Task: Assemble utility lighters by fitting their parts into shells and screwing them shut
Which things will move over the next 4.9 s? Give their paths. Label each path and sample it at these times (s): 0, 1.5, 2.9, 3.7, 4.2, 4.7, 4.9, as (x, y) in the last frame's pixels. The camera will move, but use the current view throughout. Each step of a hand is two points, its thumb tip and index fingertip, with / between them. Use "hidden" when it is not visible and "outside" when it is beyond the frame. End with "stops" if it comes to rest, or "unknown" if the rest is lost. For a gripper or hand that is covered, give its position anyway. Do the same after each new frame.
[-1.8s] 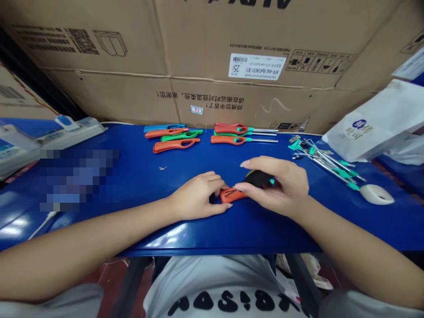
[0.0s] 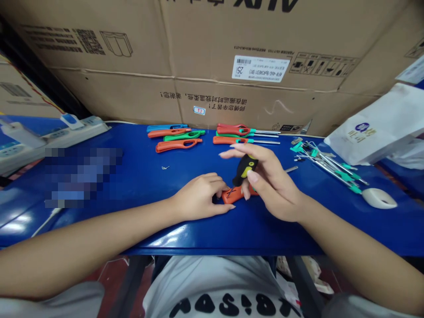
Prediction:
black and yellow screwdriver: (244, 170) (251, 181) (315, 112) (305, 167) hidden hidden hidden
assembled orange utility lighter: (237, 194) (233, 195) (240, 187) (236, 142) (238, 138) stops
left hand: (234, 206)/(224, 200) (237, 208)/(224, 201) (223, 200)/(224, 183) (220, 144)/(227, 140) (229, 139)/(234, 136) (230, 138)/(233, 134) (231, 134)/(232, 133)
right hand: (245, 178)/(234, 151) (237, 186)/(238, 169) (315, 118)/(334, 121) (290, 159)/(294, 158) stops

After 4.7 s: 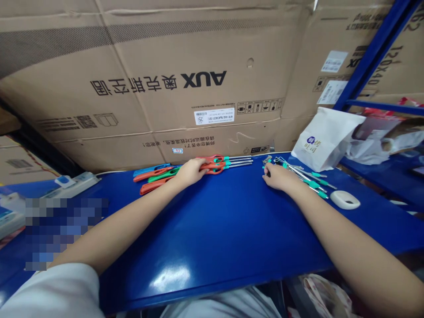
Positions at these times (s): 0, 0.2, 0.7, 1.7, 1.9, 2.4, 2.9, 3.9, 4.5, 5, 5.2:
orange lighter shell half: (154, 185) (154, 185) (154, 185) (154, 185) (154, 185) (154, 185) (154, 185) (158, 183) (186, 206) (199, 215) (196, 212)
orange lighter shell half: (154, 188) (154, 188) (154, 188) (154, 188) (154, 188) (154, 188) (154, 188) (159, 185) (192, 208) (205, 218) (201, 216)
left hand: (207, 169)/(210, 165) (207, 166)/(209, 164) (209, 173)/(211, 165) (203, 171)/(203, 168) (201, 174)/(201, 171) (203, 174)/(201, 171) (202, 171)/(199, 169) (163, 190)/(163, 178) (187, 209)/(191, 204) (198, 222)/(205, 203) (201, 221)/(204, 200)
right hand: (265, 176)/(265, 175) (264, 177)/(265, 174) (263, 177)/(264, 175) (244, 181)/(244, 180) (240, 187)/(236, 182) (239, 189)/(232, 180) (238, 189)/(232, 179) (235, 191)/(230, 182) (219, 206)/(214, 195) (217, 224)/(222, 216) (214, 214)/(218, 211)

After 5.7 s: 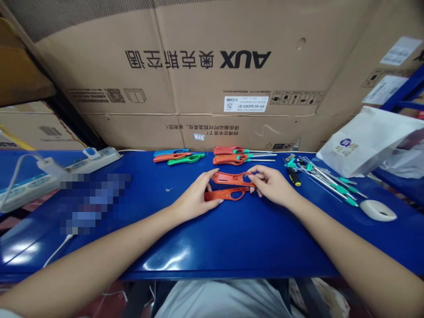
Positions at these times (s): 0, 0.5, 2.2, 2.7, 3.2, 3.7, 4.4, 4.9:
orange lighter shell half: (232, 179) (230, 225) (228, 202) stops
orange lighter shell half: (225, 194) (222, 192) (226, 186) stops
small black igniter with white wires: hidden hidden hidden hidden (291, 150) (274, 159) (288, 145) (280, 165)
left hand: (220, 200)/(218, 170) (221, 196)/(224, 187) (222, 207)/(233, 196) stops
right hand: (247, 176)/(246, 176) (243, 209)/(246, 211) (308, 166)/(308, 168) (308, 164)/(308, 166) (306, 152)/(309, 157) (299, 162)/(303, 166) (309, 149)/(306, 159) (295, 164)/(297, 168)

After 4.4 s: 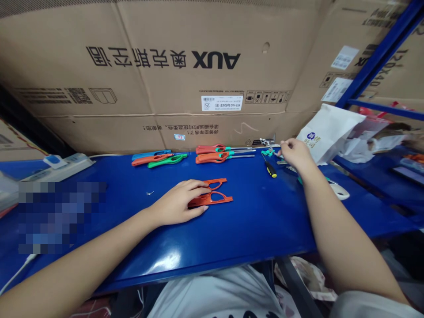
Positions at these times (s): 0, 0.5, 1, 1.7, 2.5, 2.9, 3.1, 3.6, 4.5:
small black igniter with white wires: (264, 141) (259, 160) (258, 161) (266, 150) (265, 151) (225, 169) (209, 189) (201, 195) (198, 190)
left hand: (206, 207)/(213, 194) (206, 206)/(214, 193) (206, 206)/(215, 192) (206, 206)/(215, 193) (205, 207)/(215, 192) (207, 208)/(214, 197) (210, 209)/(210, 193) (207, 196)/(205, 201) (203, 190)/(202, 197)
right hand: (281, 144)/(279, 153) (271, 158)/(273, 162) (266, 165)/(264, 163) (272, 155)/(273, 152) (269, 153)/(267, 150) (238, 175)/(234, 173) (226, 190)/(218, 185) (225, 201)/(216, 191) (227, 199)/(226, 203)

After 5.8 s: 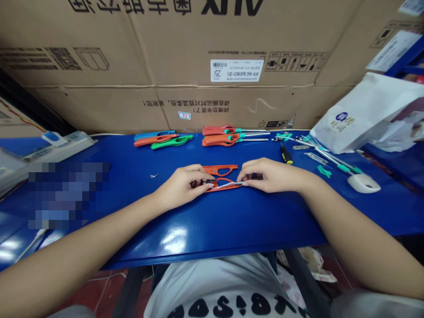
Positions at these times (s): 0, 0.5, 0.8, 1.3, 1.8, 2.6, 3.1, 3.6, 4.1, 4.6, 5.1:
orange lighter shell half: (219, 185) (219, 186) (219, 186) (218, 187) (218, 188) (218, 186) (220, 188) (219, 194) (217, 196) stops
small black igniter with white wires: (208, 182) (209, 184) (210, 183) (211, 183) (212, 183) (210, 181) (210, 184) (213, 191) stops
left hand: (211, 184)/(216, 181) (214, 186)/(219, 182) (214, 185)/(219, 181) (212, 182)/(218, 180) (214, 184)/(219, 181) (214, 183)/(218, 181) (214, 185)/(218, 182) (216, 196)/(221, 192) (216, 199)/(221, 195) stops
right hand: (245, 183)/(237, 186) (244, 185)/(238, 187) (245, 183)/(240, 188) (231, 190)/(228, 187) (230, 191)/(230, 189) (227, 188)/(228, 190) (239, 183)/(236, 182) (241, 194)/(242, 193) (247, 194)/(240, 201) (234, 201)/(229, 202) (232, 203)/(228, 206)

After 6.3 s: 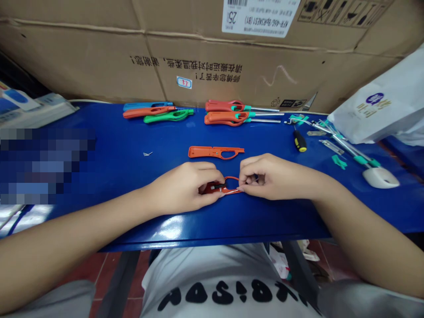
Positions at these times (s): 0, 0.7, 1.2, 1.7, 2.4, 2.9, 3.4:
small black igniter with white wires: (215, 185) (218, 185) (222, 181) (222, 182) (224, 183) stops
left hand: (220, 194)/(223, 190) (221, 193)/(226, 187) (217, 183)/(223, 186) (216, 189)/(222, 193) (212, 195)/(218, 190) (215, 197)/(218, 191) (218, 198)/(217, 191)
right hand: (246, 186)/(247, 193) (246, 186)/(243, 190) (232, 187)/(231, 184) (229, 187)/(224, 187) (232, 186)/(232, 189) (234, 188)/(232, 191) (239, 187)/(236, 188)

